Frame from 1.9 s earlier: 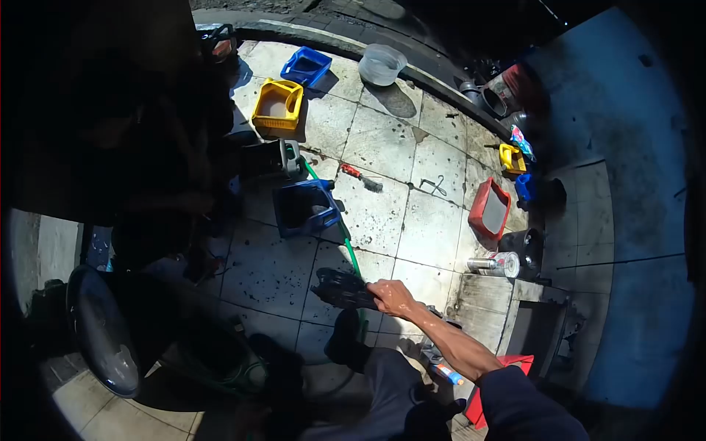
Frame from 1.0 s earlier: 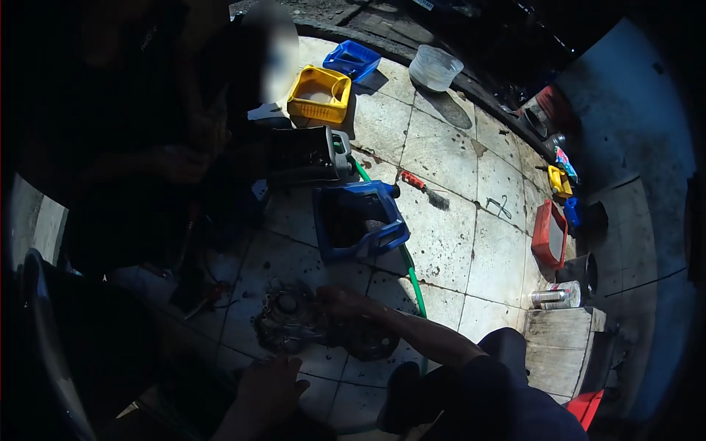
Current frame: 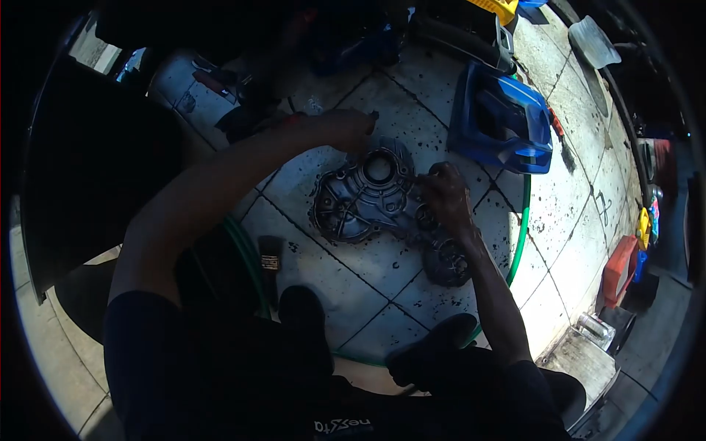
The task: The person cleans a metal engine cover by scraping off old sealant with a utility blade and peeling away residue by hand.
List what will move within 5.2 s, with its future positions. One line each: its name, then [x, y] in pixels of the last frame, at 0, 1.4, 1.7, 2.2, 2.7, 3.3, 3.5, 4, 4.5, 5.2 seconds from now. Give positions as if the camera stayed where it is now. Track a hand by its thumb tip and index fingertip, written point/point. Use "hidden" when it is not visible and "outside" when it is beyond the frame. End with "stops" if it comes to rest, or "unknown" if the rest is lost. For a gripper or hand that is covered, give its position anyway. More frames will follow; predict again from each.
metal engine cover: [386, 206] [384, 207] [384, 220] [388, 220] [391, 217] [402, 217] [402, 217] [402, 217] [402, 217] [396, 219]
red utility knife: [212, 84] [212, 84] [212, 84] [212, 84] [212, 84] [212, 72] [205, 80] [247, 86] [499, 284] [488, 302]
left hand: [364, 147]/[365, 133] [333, 186]/[336, 174] [328, 211]/[325, 209] [216, 110]/[210, 111] [215, 91]/[203, 97] [224, 84]/[223, 83] [216, 88]/[218, 86] [258, 100]/[254, 85] [471, 266]/[472, 267] [394, 187]/[398, 162]
right hand: [425, 188]/[424, 180] [410, 181]/[410, 175] [402, 190]/[401, 183] [398, 197]/[396, 189] [394, 202]/[392, 191] [541, 284]/[546, 283] [562, 251]/[563, 250] [463, 212]/[462, 205] [473, 220]/[444, 252] [473, 285]/[475, 291]

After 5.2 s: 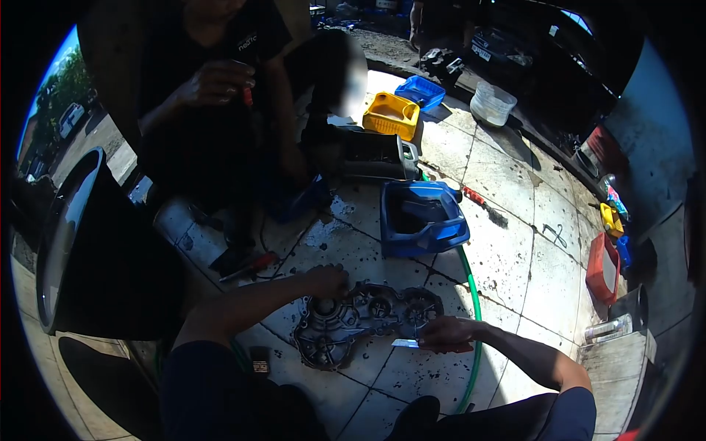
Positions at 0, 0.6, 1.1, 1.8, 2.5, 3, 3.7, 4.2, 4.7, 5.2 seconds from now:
red utility knife: [432, 345] [428, 342] [434, 342] [434, 337] [444, 317] [440, 311] [435, 299] stops
left hand: [345, 294]/[346, 277] [335, 324]/[340, 308] [336, 330]/[339, 313] [320, 337]/[321, 323] [318, 308]/[315, 297] [314, 310]/[315, 296] [350, 301]/[351, 286] [352, 300]/[349, 291] [352, 299]/[349, 289] [363, 297]/[361, 285]
right hand: [421, 341]/[429, 348] [416, 341]/[421, 346] [417, 340]/[426, 346] [420, 337]/[432, 340] [439, 314]/[444, 311] [439, 310]/[444, 310] [429, 293]/[435, 299] [421, 292]/[428, 297] [424, 297]/[433, 299] [429, 297]/[434, 296]

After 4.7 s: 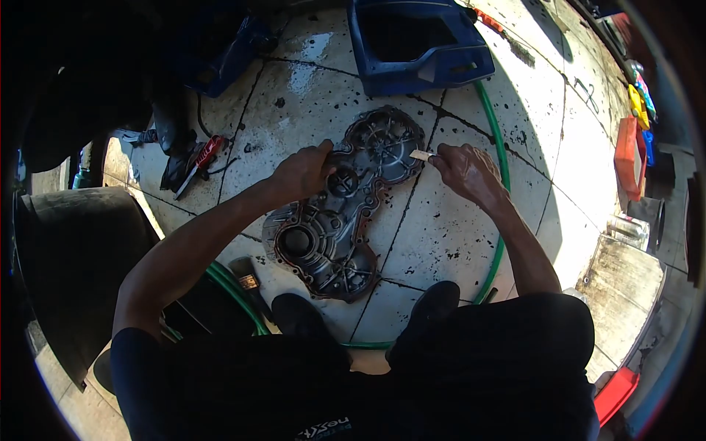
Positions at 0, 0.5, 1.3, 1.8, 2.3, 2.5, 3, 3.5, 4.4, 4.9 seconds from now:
red utility knife: [441, 162] [448, 156] [433, 187] [458, 173] [445, 177] [444, 179] [450, 195] [469, 164] [456, 155] [454, 168]
left hand: [332, 168]/[325, 155] [344, 166]/[339, 147] [347, 163]/[347, 137] [345, 164]/[346, 141] [356, 169]/[358, 149] [352, 169]/[361, 143] [340, 163]/[340, 141] [333, 160]/[332, 142] [334, 163]/[330, 144] [334, 166]/[330, 148]
right hand: [436, 156]/[449, 158] [442, 155]/[450, 153] [420, 174]/[434, 189] [448, 169]/[451, 175] [438, 170]/[443, 173] [428, 174]/[437, 184] [434, 185]/[454, 210] [466, 155]/[473, 177] [418, 157]/[441, 142] [427, 157]/[433, 152]

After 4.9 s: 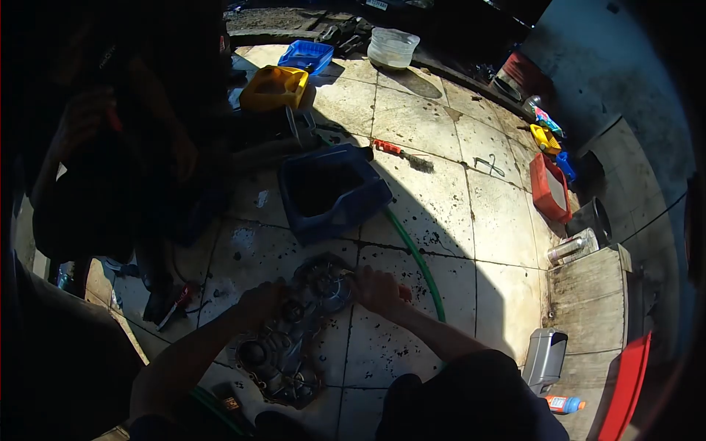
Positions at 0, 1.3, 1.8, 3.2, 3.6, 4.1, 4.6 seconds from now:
metal engine cover: [291, 329] [291, 331] [293, 332] [298, 333] [307, 337] [308, 338] [305, 343]
red utility knife: [376, 284] [365, 258] [370, 277] [338, 318] [346, 312] [338, 328] [357, 312]
left hand: [285, 303]/[279, 290] [285, 300]/[279, 287] [285, 299]/[281, 285] [286, 302]/[279, 291] [291, 312]/[281, 301] [290, 311]/[281, 301] [319, 312]/[321, 295]
right hand: [353, 282]/[357, 277] [350, 257]/[360, 259] [355, 272]/[361, 274] [335, 316]/[340, 320] [340, 310]/[345, 314] [334, 319]/[345, 324] [345, 318]/[362, 316]

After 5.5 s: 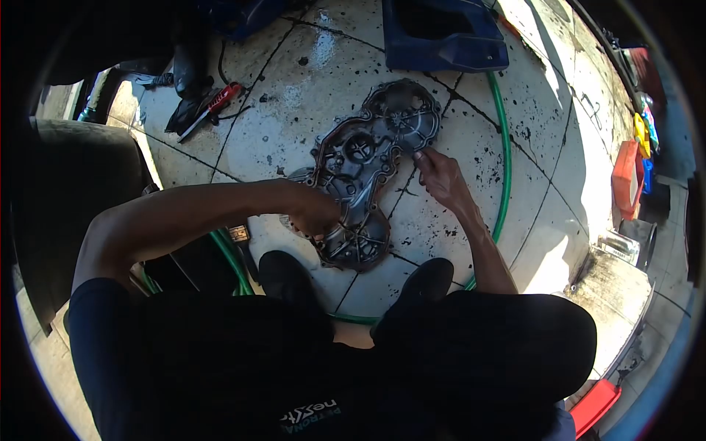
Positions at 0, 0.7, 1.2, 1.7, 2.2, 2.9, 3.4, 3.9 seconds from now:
red utility knife: [426, 165] [416, 159] [429, 155] [440, 166] [441, 168] [436, 156] [438, 171] [432, 164]
left hand: [317, 239]/[312, 234] [284, 125]/[287, 118] [369, 151]/[370, 146] [392, 163]/[378, 165] [392, 163]/[378, 162] [334, 142]/[323, 136] [271, 117]/[281, 104] [325, 149]/[320, 137]
right hand: [419, 155]/[421, 161] [408, 155]/[423, 160] [417, 147]/[433, 154] [411, 154]/[422, 160] [402, 151]/[422, 158] [417, 144]/[441, 173] [434, 180]/[439, 173] [422, 163]/[426, 157]

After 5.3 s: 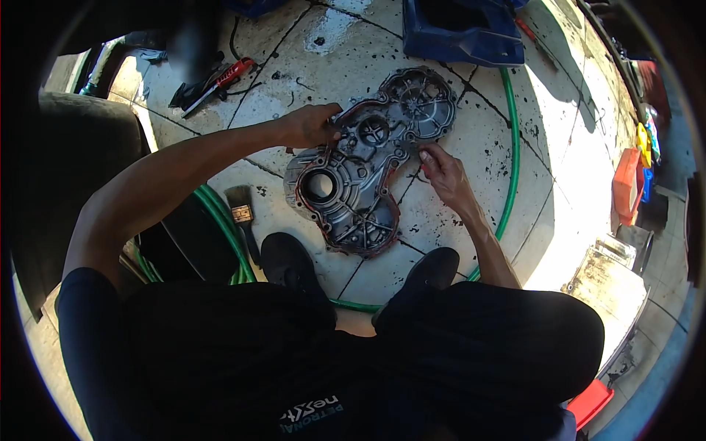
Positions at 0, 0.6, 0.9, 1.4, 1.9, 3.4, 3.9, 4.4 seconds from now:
red utility knife: [430, 162] [400, 189] [424, 168] [417, 172] [415, 172] [408, 213] [430, 183] [433, 169]
left hand: [340, 132]/[338, 117] [336, 135]/[336, 119] [337, 134]/[338, 118] [338, 137]/[336, 123] [341, 138]/[337, 123] [340, 131]/[344, 111] [393, 161]/[391, 150] [365, 118]/[359, 107]
right hand: [423, 153]/[422, 152] [391, 188]/[396, 183] [418, 160]/[422, 161] [413, 171]/[418, 169] [411, 171]/[417, 168] [398, 215]/[404, 207] [425, 182]/[432, 180] [427, 168]/[426, 158]

